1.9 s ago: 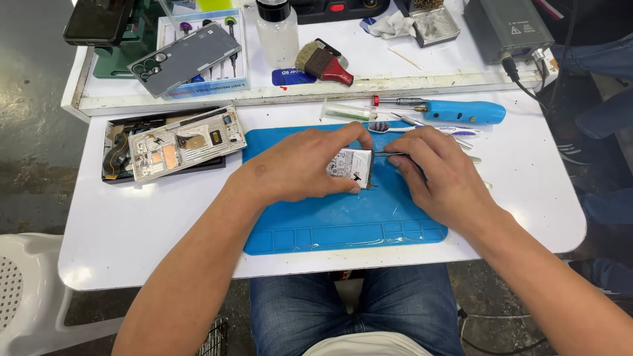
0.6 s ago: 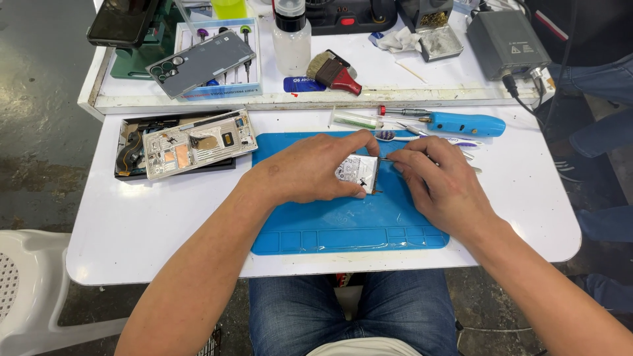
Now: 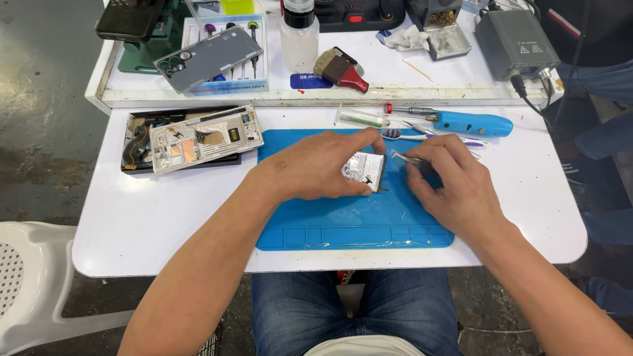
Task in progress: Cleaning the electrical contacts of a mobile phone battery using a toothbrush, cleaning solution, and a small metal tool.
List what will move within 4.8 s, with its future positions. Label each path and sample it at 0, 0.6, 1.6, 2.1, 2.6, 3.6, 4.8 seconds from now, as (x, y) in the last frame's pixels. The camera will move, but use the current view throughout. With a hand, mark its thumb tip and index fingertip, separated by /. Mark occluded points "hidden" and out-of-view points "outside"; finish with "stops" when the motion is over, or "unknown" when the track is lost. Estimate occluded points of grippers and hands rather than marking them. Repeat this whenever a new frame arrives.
right hand: (412, 165)/(410, 155) (411, 171)/(411, 166) (412, 171)/(412, 170) (418, 168)/(415, 161) stops

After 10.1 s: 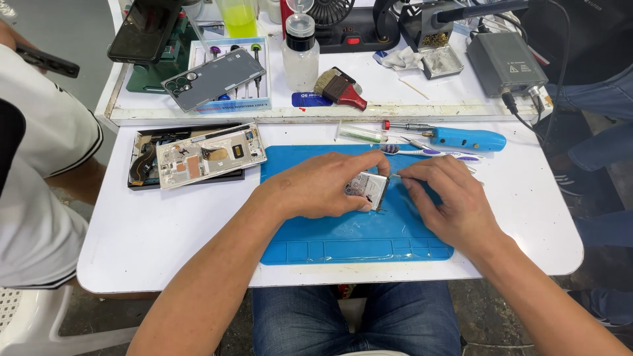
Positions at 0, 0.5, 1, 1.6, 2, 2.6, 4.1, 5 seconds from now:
white phone battery: (367, 189) (369, 191) (368, 191) (370, 181) stops
metal tweezers: (411, 179) (414, 183) (429, 174) (428, 182) (429, 185) (420, 184) stops
left hand: (365, 212)/(386, 176) (367, 211)/(393, 170) (366, 211)/(394, 168) (374, 188)/(392, 179) (383, 186)/(397, 181) stops
right hand: (407, 181)/(399, 174) (410, 183)/(402, 178) (423, 178)/(416, 172) (417, 184)/(417, 173) (417, 184)/(421, 177) (414, 186)/(414, 184) (417, 188)/(413, 187) (409, 188)/(408, 178)

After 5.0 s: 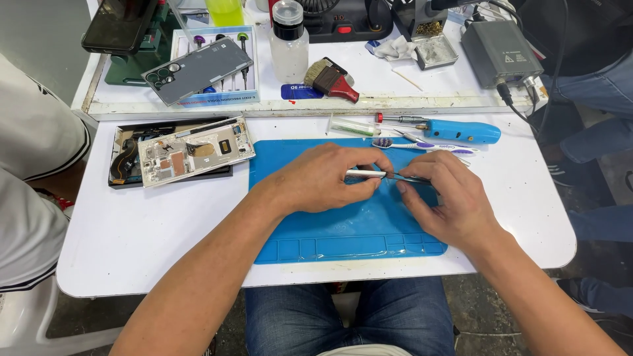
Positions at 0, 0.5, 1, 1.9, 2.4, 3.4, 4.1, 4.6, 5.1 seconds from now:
white phone battery: (365, 174) (364, 174) (362, 170) (364, 168) (364, 167) (378, 153) (375, 146) (368, 159) (371, 173)
metal tweezers: (413, 179) (413, 179) (409, 190) (406, 197) (416, 199) (442, 149) (437, 173) (432, 190) (424, 213)
left hand: (378, 183)/(393, 178) (377, 181)/(392, 179) (376, 176)/(389, 175) (378, 177)/(373, 169) (380, 177)/(378, 170) (389, 152)/(389, 136) (386, 154)/(388, 145) (384, 160)/(381, 158) (384, 169)/(381, 173)
right hand: (403, 183)/(401, 173) (402, 182)/(402, 174) (396, 190)/(393, 185) (391, 181)/(391, 174) (393, 179)/(393, 175) (405, 138)/(399, 141) (421, 137)/(413, 147) (411, 171)/(401, 167) (408, 190)/(400, 185)

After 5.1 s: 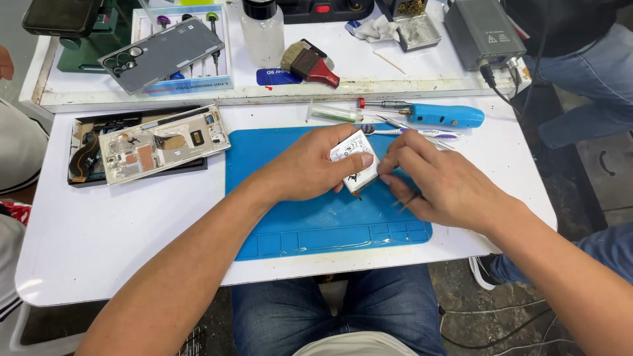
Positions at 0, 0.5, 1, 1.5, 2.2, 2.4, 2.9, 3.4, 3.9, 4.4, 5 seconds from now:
metal tweezers: (410, 200) (413, 202) (409, 216) (407, 214) (412, 206) (403, 198) (393, 199) stops
left hand: (368, 156)/(366, 160) (367, 156)/(370, 156) (369, 166)/(371, 166) (366, 164)/(369, 162) (365, 176)/(364, 166) stops
right hand: (393, 176)/(385, 172) (387, 180)/(380, 169) (396, 183)/(384, 183) (385, 192)/(376, 185) (393, 210)/(386, 182) (400, 201)/(395, 190) (387, 200)/(385, 188) stops

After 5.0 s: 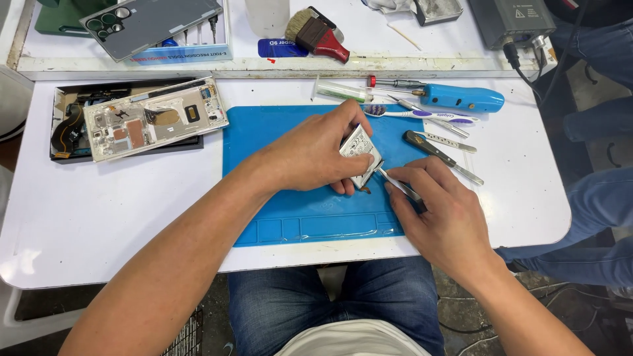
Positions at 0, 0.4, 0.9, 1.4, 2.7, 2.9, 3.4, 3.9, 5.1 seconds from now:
right hand: (394, 187)/(391, 176) (395, 189)/(391, 178) (398, 190)/(392, 179) (402, 194)/(394, 180) (401, 197)/(392, 183) (402, 195)/(394, 181) (399, 196)/(389, 183) (404, 191)/(397, 176) (379, 187)/(379, 176)

